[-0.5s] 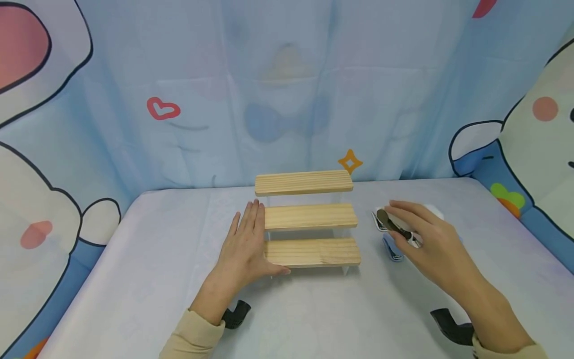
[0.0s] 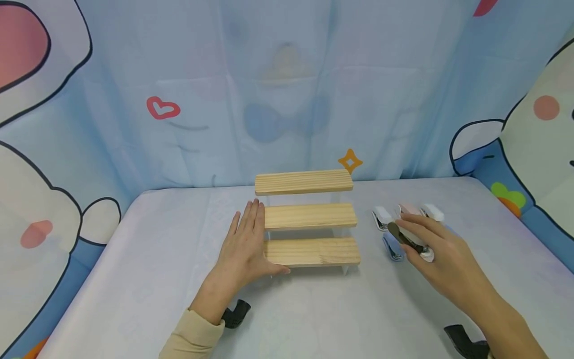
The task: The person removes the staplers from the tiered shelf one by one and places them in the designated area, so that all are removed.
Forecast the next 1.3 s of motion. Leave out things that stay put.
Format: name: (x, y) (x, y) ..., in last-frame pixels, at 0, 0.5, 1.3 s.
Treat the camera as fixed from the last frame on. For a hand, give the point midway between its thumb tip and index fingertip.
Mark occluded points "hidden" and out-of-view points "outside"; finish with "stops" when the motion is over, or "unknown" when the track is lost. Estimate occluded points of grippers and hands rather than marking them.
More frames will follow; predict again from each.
dark olive green mini stapler: (407, 240) (412, 251) (413, 272)
right hand: (410, 235) (415, 246) (415, 264)

